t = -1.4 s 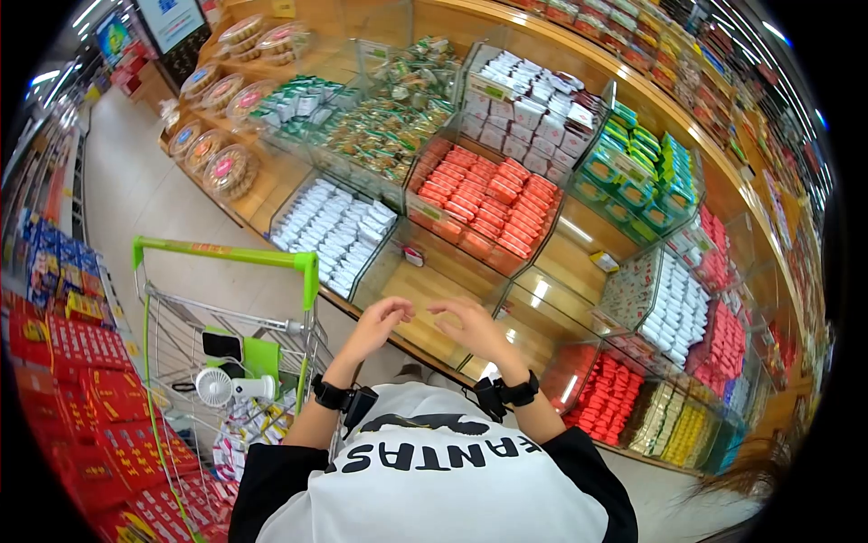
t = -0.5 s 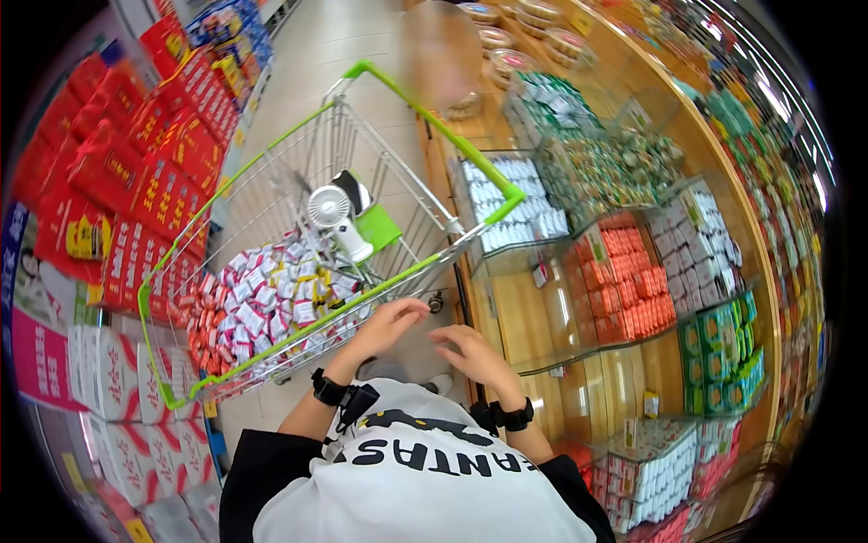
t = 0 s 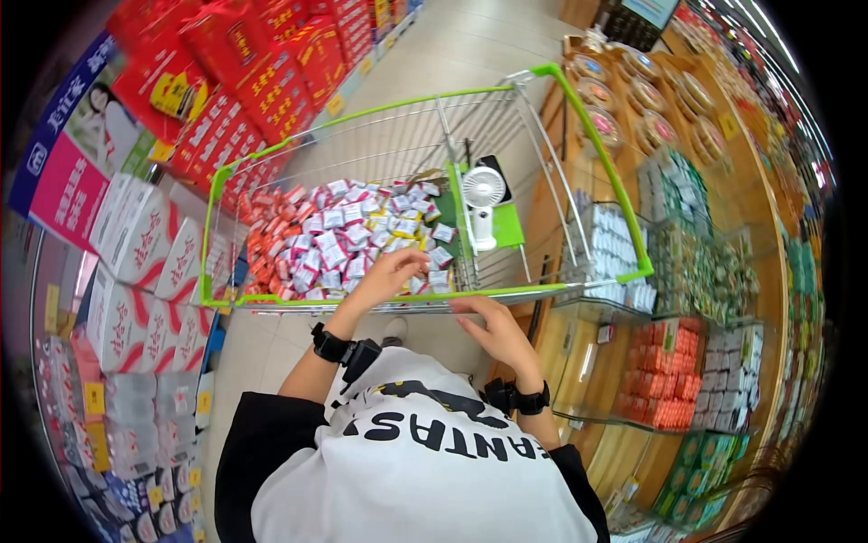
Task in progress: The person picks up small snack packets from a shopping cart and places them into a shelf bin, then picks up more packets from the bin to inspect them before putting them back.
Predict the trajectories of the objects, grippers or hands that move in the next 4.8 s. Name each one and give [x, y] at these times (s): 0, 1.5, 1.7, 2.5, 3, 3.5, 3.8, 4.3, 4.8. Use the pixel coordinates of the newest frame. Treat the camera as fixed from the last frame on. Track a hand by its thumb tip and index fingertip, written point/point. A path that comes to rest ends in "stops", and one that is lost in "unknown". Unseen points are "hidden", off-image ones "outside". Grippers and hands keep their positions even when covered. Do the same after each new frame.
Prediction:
orange snack packet: hidden hidden [282, 262] [353, 245] [371, 252] [378, 255] [382, 257] [389, 248] [424, 261]
orange snack packet: hidden hidden hidden hidden hidden hidden hidden [298, 222] [352, 193]
left hand: [416, 264]/[427, 259] [299, 277]/[300, 280] [283, 247]/[287, 253] [290, 221]/[297, 222] [288, 242]/[285, 241] [287, 242]/[282, 240] [287, 249]/[281, 248] [298, 224]/[293, 215] [342, 201]/[343, 184]
right hand: [462, 318]/[457, 301] [364, 266]/[361, 255] [361, 266]/[359, 255] [346, 251]/[351, 241] [364, 259]/[369, 250] [371, 260]/[379, 256] [376, 260]/[384, 258] [382, 254]/[393, 252] [416, 272]/[422, 258]

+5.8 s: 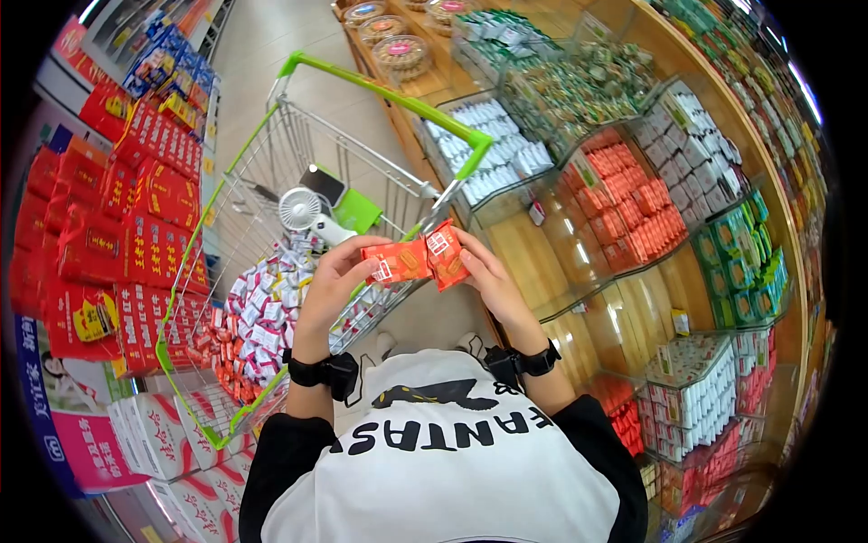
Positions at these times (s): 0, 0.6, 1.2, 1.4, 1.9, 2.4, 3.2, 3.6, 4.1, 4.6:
orange snack packet: [445, 254] [539, 250] [594, 223] [602, 224] [613, 220] [645, 206] [633, 203] [630, 212] stops
orange snack packet: [396, 262] [515, 241] [577, 214] [588, 222] [606, 217] [638, 205] [630, 203] [625, 213] stops
left hand: [377, 260]/[385, 239] [528, 214]/[528, 203] [593, 186]/[599, 174] [605, 192]/[612, 182] [625, 185]/[626, 180] [647, 178]/[650, 171] [635, 185]/[645, 169] [633, 202]/[640, 185] stops
right hand: [462, 250]/[449, 228] [583, 242]/[567, 223] [637, 213]/[626, 196] [643, 213]/[636, 197] [635, 206]/[644, 194] [652, 196]/[672, 184] [639, 201]/[655, 187] [640, 213]/[652, 197] [645, 213]/[653, 199] [641, 217]/[649, 205]

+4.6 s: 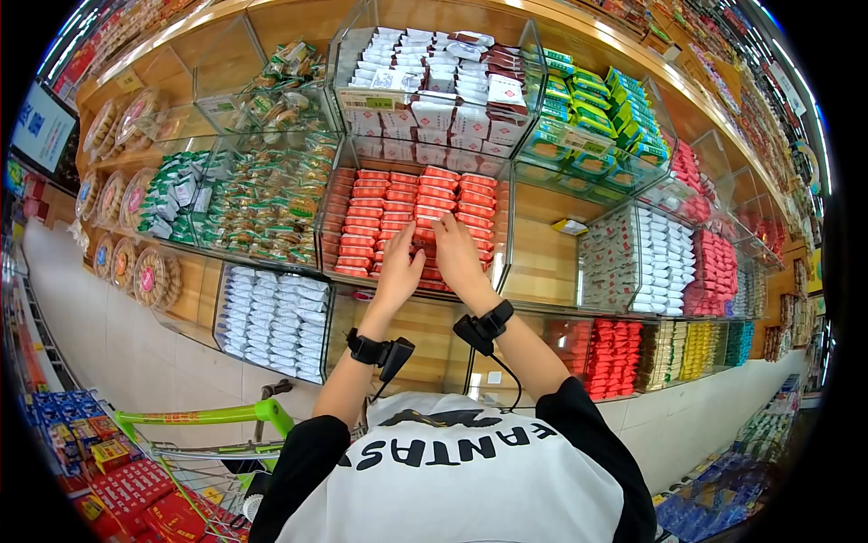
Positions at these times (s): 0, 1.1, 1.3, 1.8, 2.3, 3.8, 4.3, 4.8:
left hand: [421, 249]/[411, 220] [365, 299]/[370, 290] [359, 328]/[365, 321] [360, 419]/[364, 411] [352, 528]/[364, 524] outside outside outside
right hand: [444, 242]/[439, 224] [440, 252]/[434, 224] [424, 274]/[415, 257] [394, 417]/[374, 410] [393, 499]/[377, 499] outside outside outside

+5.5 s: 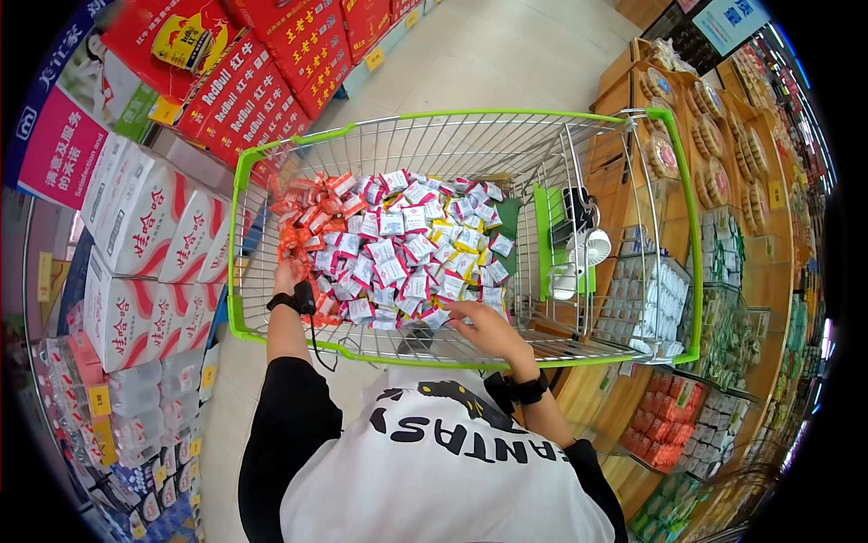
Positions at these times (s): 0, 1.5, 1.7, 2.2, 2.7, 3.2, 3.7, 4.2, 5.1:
orange snack packet: [297, 269] [442, 315] [443, 313] [447, 312] [456, 313] [466, 307] [521, 298] [547, 356] [643, 455]
orange snack packet: hidden hidden hidden hidden hidden [331, 226] [465, 254] [506, 336] [645, 429]
left hand: [287, 254]/[290, 253] [298, 248]/[298, 251] [305, 255]/[306, 258] [306, 257]/[310, 263] [309, 254]/[311, 256] [320, 210]/[330, 217] [437, 264]/[428, 255] [498, 341]/[517, 310] [637, 422]/[648, 436]
right hand: [455, 324]/[446, 306] [439, 322]/[443, 294] [439, 323]/[443, 293] [443, 319]/[448, 291] [453, 322]/[459, 295] [461, 315]/[467, 286] [519, 303]/[538, 286] [543, 347]/[542, 320] [644, 455]/[649, 438]

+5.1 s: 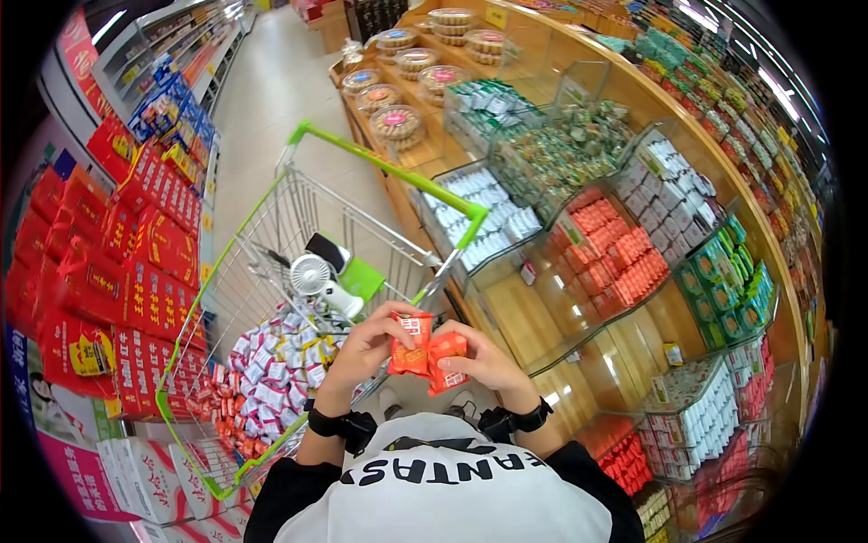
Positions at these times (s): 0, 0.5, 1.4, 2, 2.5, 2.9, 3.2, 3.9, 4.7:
orange snack packet: [446, 361] [552, 357] [601, 321] [625, 298] [630, 289] [635, 292] [627, 286] [618, 265] [613, 258]
orange snack packet: [410, 342] [529, 342] [587, 283] [598, 268] [601, 262] [604, 263] [614, 268] [612, 269] [609, 261]
left hand: [396, 344]/[411, 346] [539, 337]/[561, 328] [601, 270]/[603, 243] [611, 249]/[616, 238] [612, 244]/[613, 232] [616, 246]/[619, 233] [624, 253]/[626, 237] [622, 259]/[628, 241] [612, 250]/[625, 235]
right hand: [437, 362]/[432, 343] [567, 345]/[563, 331] [626, 304]/[625, 291] [645, 289]/[654, 282] [650, 281]/[658, 279] [656, 283]/[664, 276] [651, 281]/[655, 273] [625, 266]/[646, 255] [618, 257]/[628, 242]

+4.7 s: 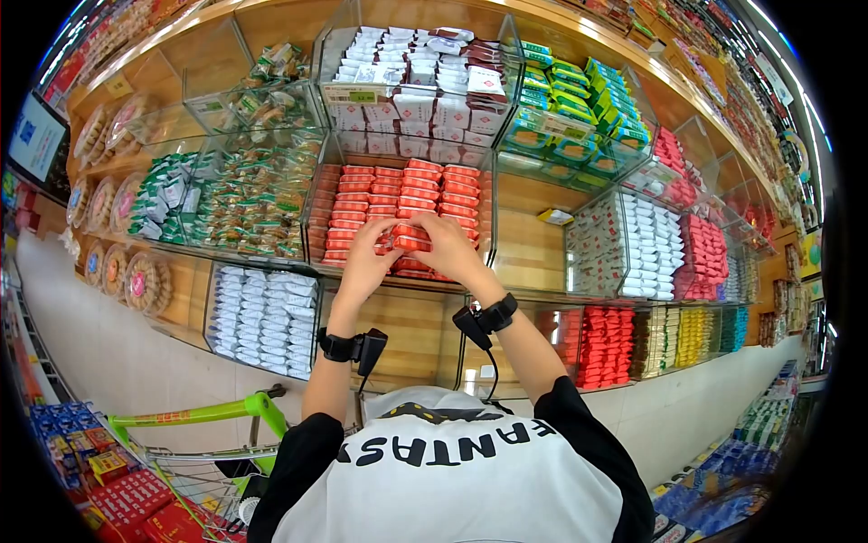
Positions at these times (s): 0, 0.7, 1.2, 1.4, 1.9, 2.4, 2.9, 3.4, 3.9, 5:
left hand: [401, 249]/[399, 218] [402, 250]/[400, 225] [401, 251]/[401, 231] [403, 251]/[401, 234] [380, 256]/[385, 245] [382, 348]/[385, 338] [397, 437]/[390, 426] [389, 488]/[375, 478] outside/[344, 539] outside
right hand: [414, 250]/[411, 219] [426, 247]/[421, 225] [425, 252]/[418, 231] [423, 249]/[416, 233] [435, 243]/[432, 226] [404, 360]/[398, 352] [392, 447]/[383, 440] [382, 497]/[369, 497] outside outside

